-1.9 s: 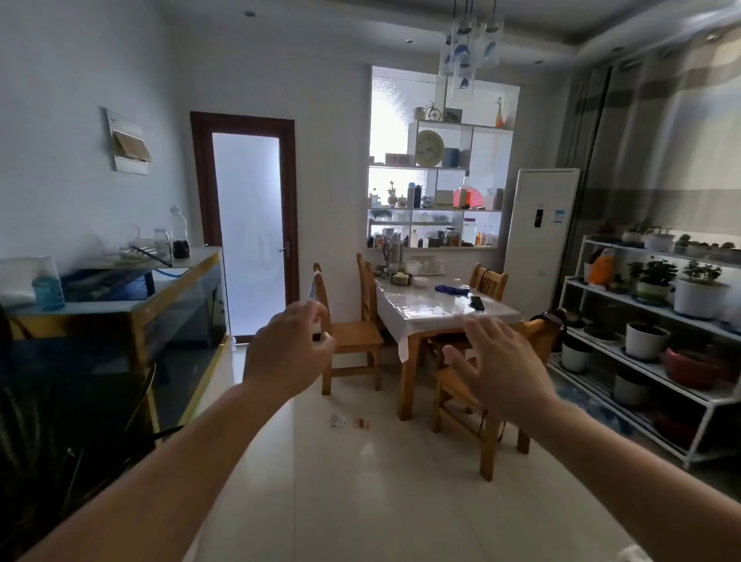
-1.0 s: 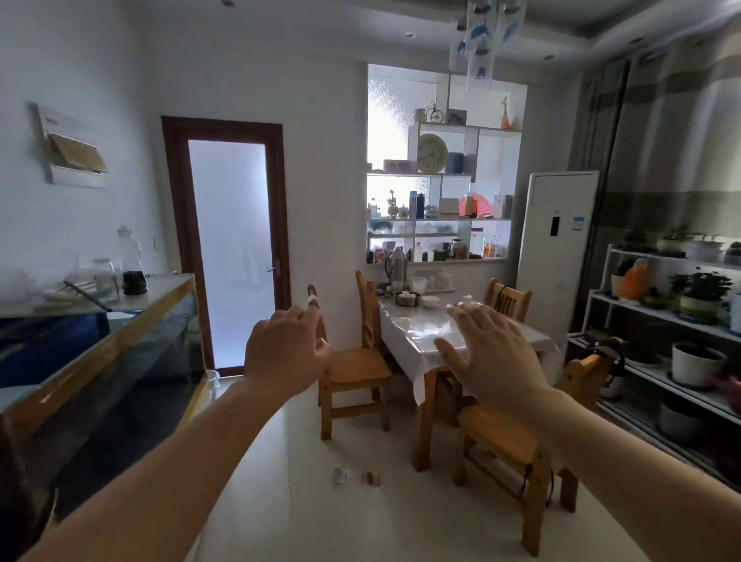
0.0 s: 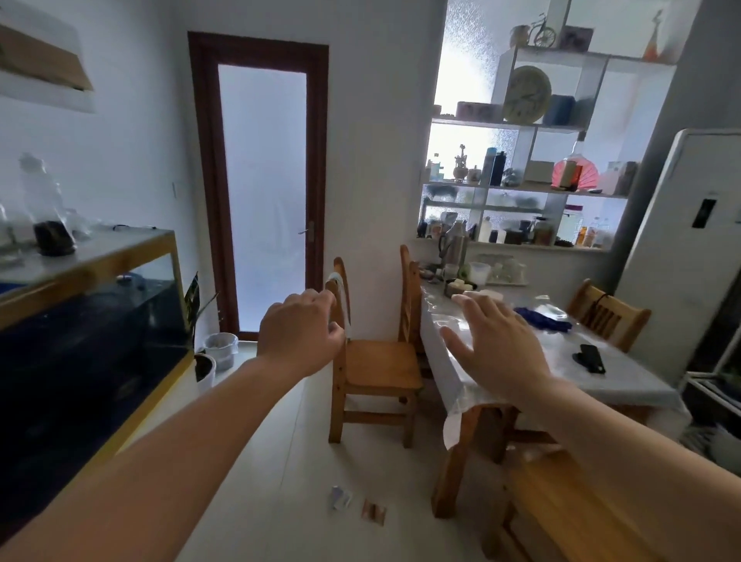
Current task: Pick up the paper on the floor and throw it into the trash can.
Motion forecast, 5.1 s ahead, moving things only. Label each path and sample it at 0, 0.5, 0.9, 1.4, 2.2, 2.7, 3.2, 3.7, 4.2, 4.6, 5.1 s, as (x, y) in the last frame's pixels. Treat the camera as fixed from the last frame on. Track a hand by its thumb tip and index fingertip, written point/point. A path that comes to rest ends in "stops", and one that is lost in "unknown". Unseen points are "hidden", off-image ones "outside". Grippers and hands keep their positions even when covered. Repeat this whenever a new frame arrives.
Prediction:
white printed paper slip: (339, 498) (339, 498) (339, 498) (339, 498) (339, 498) (339, 498) (343, 503) (346, 461) (339, 350) (323, 296) (276, 264)
orange and clear snack wrapper: (374, 511) (374, 511) (374, 511) (374, 511) (374, 511) (374, 511) (372, 512) (375, 458) (372, 347) (355, 285) (306, 259)
left hand: (337, 316)/(331, 302) (347, 278)/(341, 265) (352, 270)/(347, 261) (360, 293)/(356, 289) (336, 426)/(330, 421) (336, 482)/(330, 477) (338, 487)/(335, 488) (337, 446)/(338, 446) (328, 339)/(330, 339) (312, 289)/(312, 289) (267, 258)/(267, 258)
right hand: (440, 325)/(455, 293) (402, 274)/(415, 258) (399, 272)/(407, 260) (402, 299)/(409, 290) (387, 434)/(396, 431) (373, 493)/(379, 486) (374, 508)/(377, 506) (378, 459)/(379, 455) (374, 346)/(376, 343) (357, 286)/(360, 281) (307, 258)/(309, 257)

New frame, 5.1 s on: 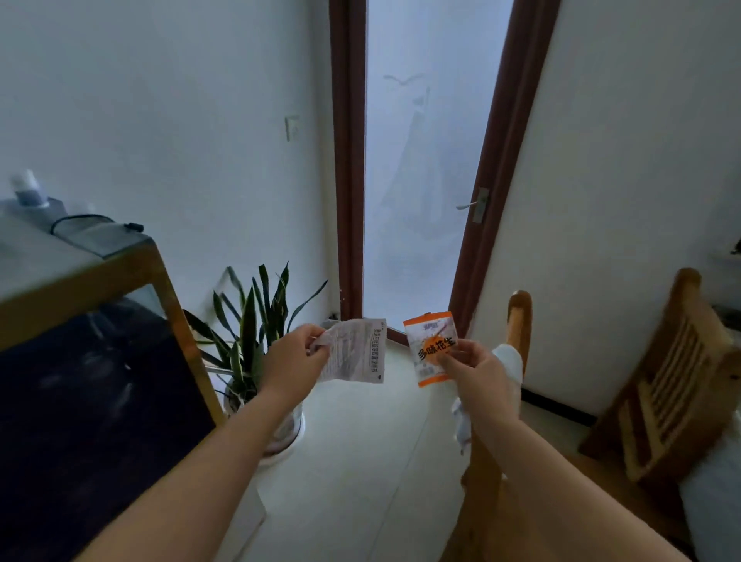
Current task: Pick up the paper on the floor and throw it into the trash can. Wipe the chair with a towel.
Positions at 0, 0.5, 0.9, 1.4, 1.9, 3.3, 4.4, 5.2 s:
white printed paper slip: (353, 350) (327, 254) (353, 216) (339, 208) (328, 225) (326, 324) (327, 215) hidden
orange and clear snack wrapper: (433, 348) (386, 257) (390, 220) (373, 209) (355, 218) (340, 319) (340, 319) hidden
left hand: (326, 340)/(328, 336) (309, 251)/(308, 251) (339, 216)/(337, 218) (329, 207)/(327, 209) (317, 220)/(317, 220) (320, 315)/(319, 315) (338, 187)/(331, 175) (477, 186)/(482, 170)
right hand: (436, 354)/(445, 343) (390, 261)/(396, 256) (393, 223)/(397, 220) (376, 211)/(379, 211) (357, 220)/(360, 219) (342, 319)/(352, 324) (355, 191)/(363, 182) (503, 195)/(534, 186)

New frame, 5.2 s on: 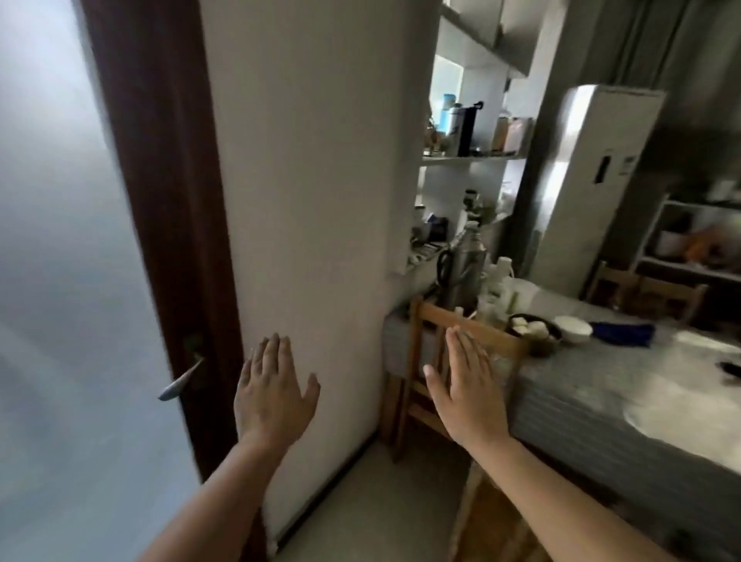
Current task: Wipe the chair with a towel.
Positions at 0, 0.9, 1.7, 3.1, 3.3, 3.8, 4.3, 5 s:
light blue towel: hidden outside outside outside outside (682, 540) outside (700, 418)
left hand: (314, 366)/(279, 331) (603, 414)/(576, 374) (606, 479)/(593, 489) (598, 498)/(562, 526) (604, 502)/(568, 529) (649, 477)/(609, 503) (711, 452)/(681, 476) (670, 381)/(646, 410)
right hand: (427, 363)/(451, 324) (671, 441)/(692, 417) (639, 507)/(641, 502) (629, 510)/(623, 546) (634, 507)/(635, 548) (684, 493)/(674, 525) outside (706, 386)/(686, 420)

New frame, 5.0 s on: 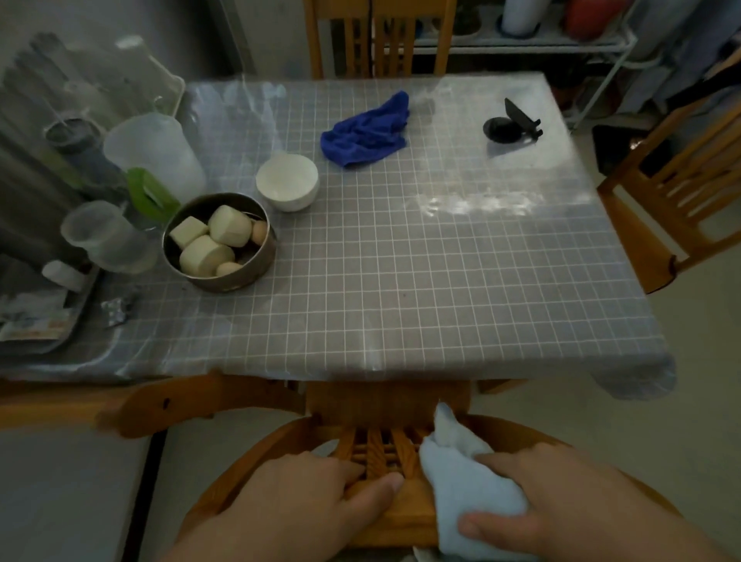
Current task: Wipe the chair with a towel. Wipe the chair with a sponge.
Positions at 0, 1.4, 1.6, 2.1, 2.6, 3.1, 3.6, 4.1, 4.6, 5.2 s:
light blue towel: (467, 487) (445, 436) (445, 434) (425, 422) stops
left hand: (401, 477)/(383, 482) (383, 403)/(369, 410) (384, 400)/(372, 404) (487, 367)/(437, 322) outside outside outside outside outside outside
right hand: (469, 522)/(448, 455) (435, 430)/(442, 403) (433, 429)/(441, 397) (619, 367)/(604, 317) outside outside outside outside outside outside

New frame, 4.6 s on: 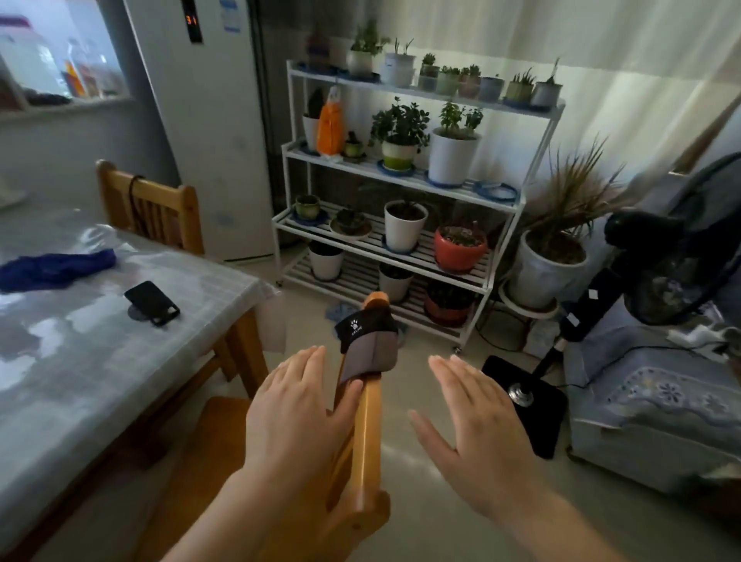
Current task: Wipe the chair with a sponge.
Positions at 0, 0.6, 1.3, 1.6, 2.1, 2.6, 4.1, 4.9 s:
black and grey padded band: (368, 341) (368, 341) (368, 341) (368, 341) (362, 377) (368, 373) (312, 347) (234, 326)
left hand: (363, 377)/(323, 351) (335, 353)/(290, 360) (355, 389)/(316, 426) (353, 383)/(316, 430) (353, 386)/(342, 421) (353, 382)/(339, 418) (284, 361)/(273, 382) (187, 334)/(190, 356)
right hand: (411, 410)/(427, 348) (360, 357)/(338, 330) (372, 372)/(315, 370) (376, 381)/(317, 384) (372, 382)/(334, 399) (380, 365)/(345, 390) (314, 345)/(306, 344) (218, 319)/(223, 327)

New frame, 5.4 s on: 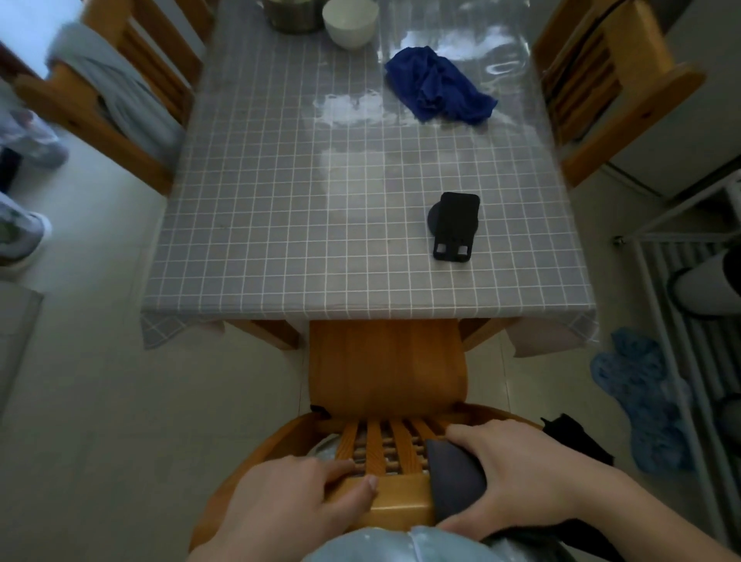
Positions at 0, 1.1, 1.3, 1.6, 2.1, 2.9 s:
black and grey padded band: (457, 479) (413, 421) (414, 411) (419, 395) (421, 389) (421, 400)
left hand: (381, 478)/(381, 450) (344, 417)/(349, 393) (342, 406)/(349, 384) (349, 386)/(353, 373) (351, 387)/(356, 372) (347, 381)/(346, 386)
right hand: (430, 529)/(449, 472) (383, 456)/(410, 422) (380, 444)/(400, 409) (388, 423)/(414, 395) (395, 427)/(417, 389) (396, 434)/(396, 368)

